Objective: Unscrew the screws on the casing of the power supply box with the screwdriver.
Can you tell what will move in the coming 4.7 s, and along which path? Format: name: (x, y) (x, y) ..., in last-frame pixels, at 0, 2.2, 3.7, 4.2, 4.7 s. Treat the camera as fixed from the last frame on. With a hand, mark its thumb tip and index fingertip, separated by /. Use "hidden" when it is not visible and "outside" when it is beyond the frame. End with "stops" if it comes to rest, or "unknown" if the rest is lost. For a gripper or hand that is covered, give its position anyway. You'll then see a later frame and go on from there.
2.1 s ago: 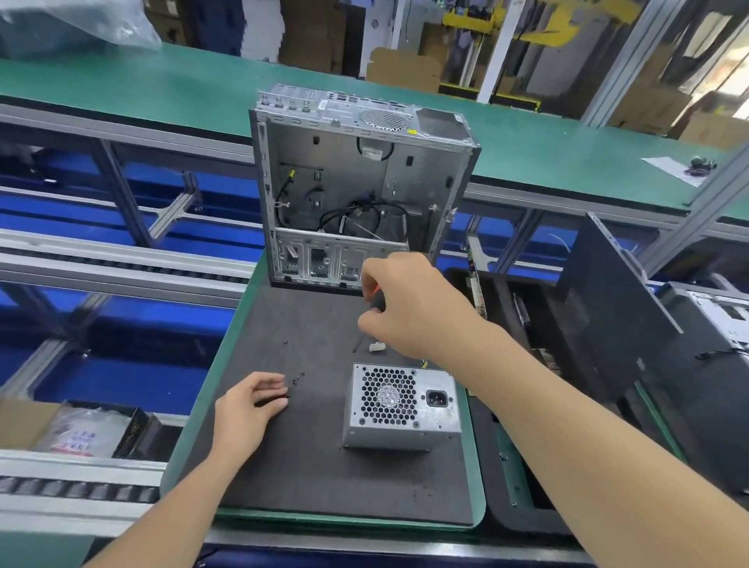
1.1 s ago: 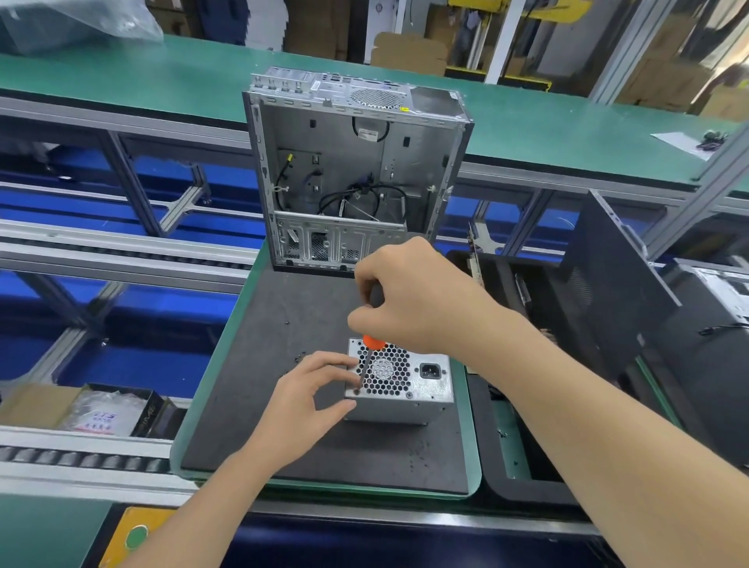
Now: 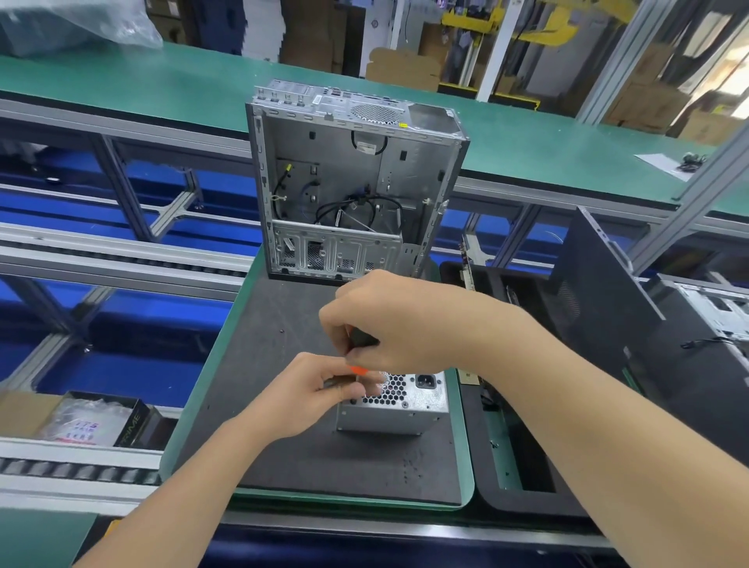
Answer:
left hand: (361, 385)/(381, 377) (365, 390)/(373, 395) (361, 387)/(382, 381) (365, 388)/(376, 394) (362, 388)/(377, 384)
right hand: (355, 350)/(350, 351) (341, 355)/(350, 353) (362, 352)/(369, 343) (295, 327)/(368, 312) (328, 342)/(343, 332)

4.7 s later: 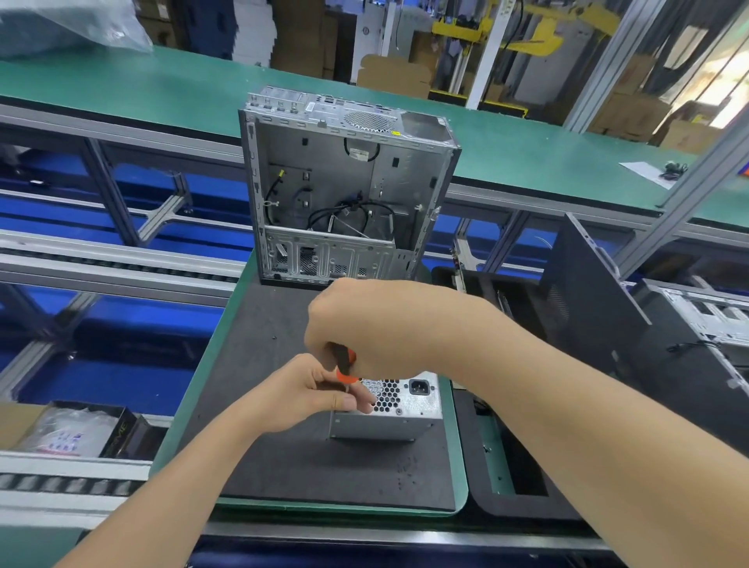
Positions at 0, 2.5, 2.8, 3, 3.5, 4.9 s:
orange and black screwdriver: (345, 374) (351, 364) (346, 360) (352, 368) (355, 360) (368, 331)
small black screw: hidden hidden hidden hidden (349, 406) (273, 387)
left hand: (356, 396)/(372, 391) (354, 403)/(370, 393) (350, 403)/(363, 403) (351, 403)/(364, 402) (351, 418)/(348, 404) (266, 384)/(267, 382)
right hand: (322, 349)/(337, 339) (345, 344)/(345, 340) (309, 365)/(341, 343) (293, 319)/(359, 314) (369, 342)/(340, 348) (369, 317)/(362, 311)

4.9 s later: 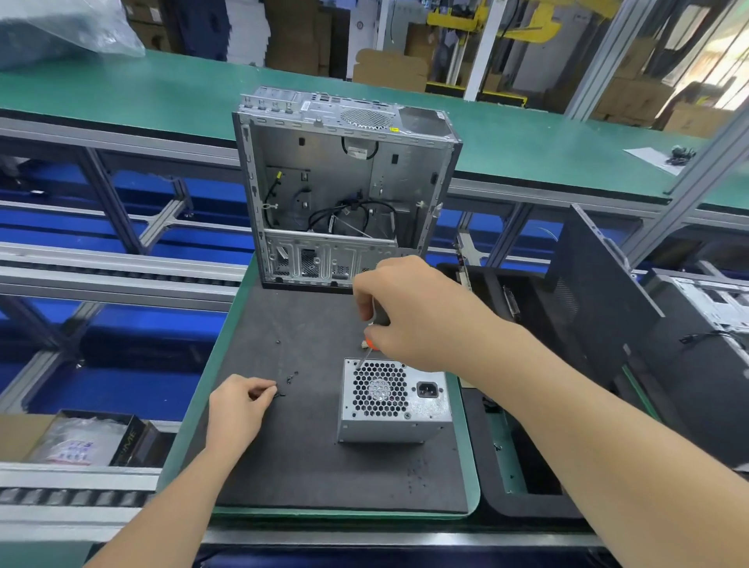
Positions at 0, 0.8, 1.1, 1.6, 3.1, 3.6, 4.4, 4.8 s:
orange and black screwdriver: (372, 337) (443, 367) (438, 375) (434, 382) hidden (431, 388) (433, 383) (426, 386)
small black screw: (279, 394) (295, 397) stops
left hand: (271, 390)/(272, 388) (406, 385)/(432, 380) (406, 395)/(424, 397) (405, 398)/(417, 403) (411, 399)/(425, 413) (409, 398)/(432, 401) (405, 395)/(423, 407) (413, 397)/(434, 401)
right hand: (374, 323)/(366, 317) (435, 338)/(444, 339) (429, 346)/(431, 346) (425, 356)/(431, 359) unknown

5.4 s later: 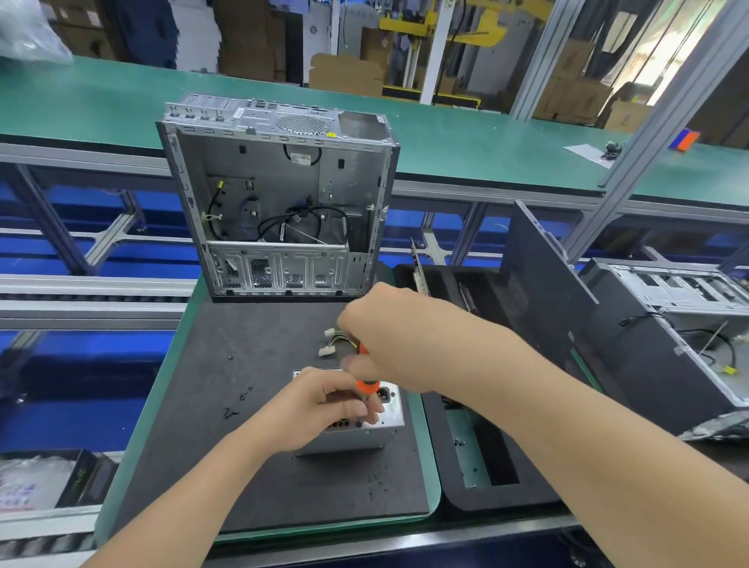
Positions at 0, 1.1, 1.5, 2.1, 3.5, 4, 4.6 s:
orange and black screwdriver: (367, 384) (372, 386) (371, 382) (362, 360) (379, 353) (377, 374) (378, 374)
left hand: (362, 403)/(379, 405) (361, 393)/(383, 397) (355, 393)/(373, 402) (362, 401)/(372, 410) (374, 414)/(354, 408) (358, 428)/(361, 420) (357, 425)/(358, 421)
right hand: (349, 352)/(376, 345) (389, 361)/(375, 381) (316, 334)/(384, 330) (331, 376)/(360, 359) (378, 337)/(376, 330) (376, 353)/(372, 349) (376, 353)/(372, 348)

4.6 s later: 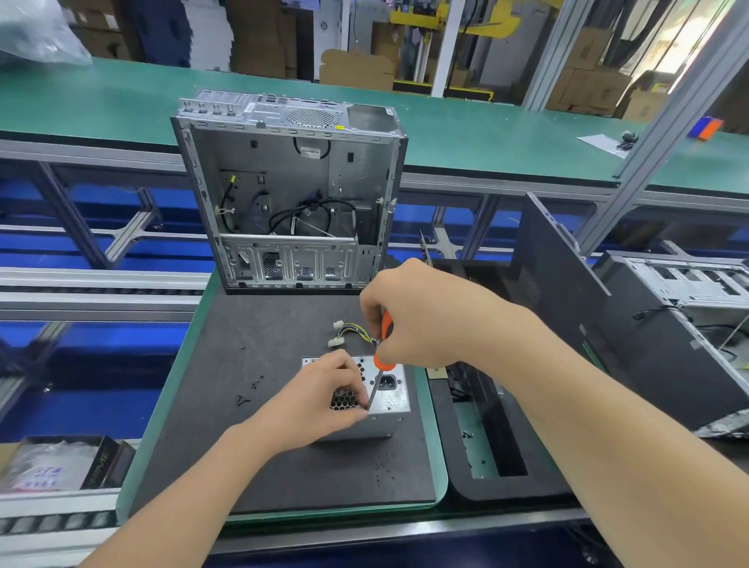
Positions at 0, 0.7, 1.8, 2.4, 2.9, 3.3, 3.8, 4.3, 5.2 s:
orange and black screwdriver: (384, 360) (370, 375) (380, 364) (374, 368) (371, 371) (372, 369) (374, 366) (386, 350) (376, 362)
left hand: (365, 412)/(366, 408) (367, 408)/(372, 399) (369, 405)/(360, 404) (371, 404)/(379, 389) (368, 396)/(372, 395) (368, 396)/(376, 396) (367, 412)/(364, 412) (382, 404)/(361, 399) (374, 421)/(364, 410)
right hand: (382, 339)/(377, 333) (353, 343)/(357, 338) (393, 342)/(368, 348) (380, 345)/(369, 351) (363, 344)/(367, 336) (337, 342)/(377, 330) (384, 341)/(354, 353) (392, 329)/(367, 335) (378, 337)/(361, 346)

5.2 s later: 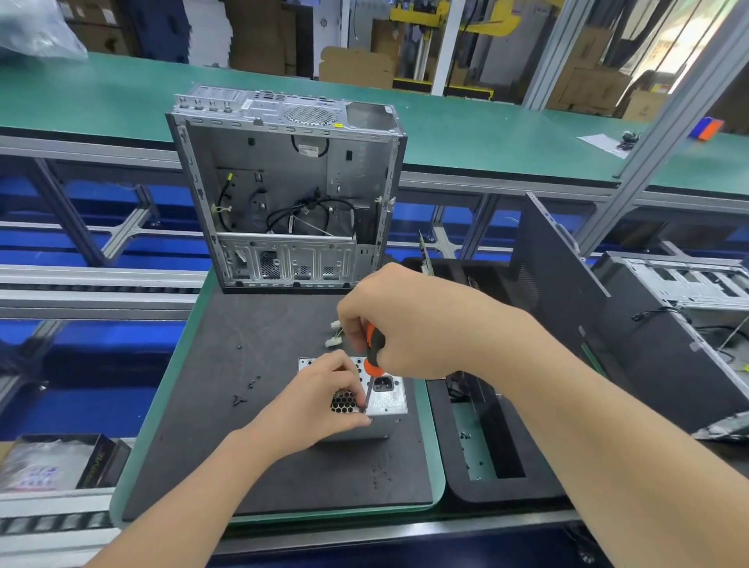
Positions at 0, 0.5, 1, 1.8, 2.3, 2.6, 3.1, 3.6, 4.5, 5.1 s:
orange and black screwdriver: (373, 364) (370, 365) (368, 371) (366, 368) (371, 368) (377, 362) (369, 343) (293, 327) (387, 327) (392, 344)
small black screw: (364, 411) (362, 411) (362, 411) (362, 411) (362, 407) (364, 407) (296, 403) (242, 400) hidden hidden
left hand: (371, 423)/(361, 412) (371, 417)/(360, 409) (367, 407)/(371, 401) (358, 409)/(367, 402) (367, 404)/(357, 404) (370, 431)/(356, 412) (290, 334)/(286, 353) (235, 399)/(237, 401) (360, 358)/(382, 356) (347, 366)/(379, 366)
right hand: (375, 339)/(358, 348) (375, 342)/(352, 351) (340, 337)/(368, 328) (371, 347)/(351, 350) (381, 345)/(352, 353) (380, 340)/(358, 348) (372, 329)/(356, 325) (301, 320)/(294, 312) (386, 301)/(388, 300) (390, 316)/(391, 316)

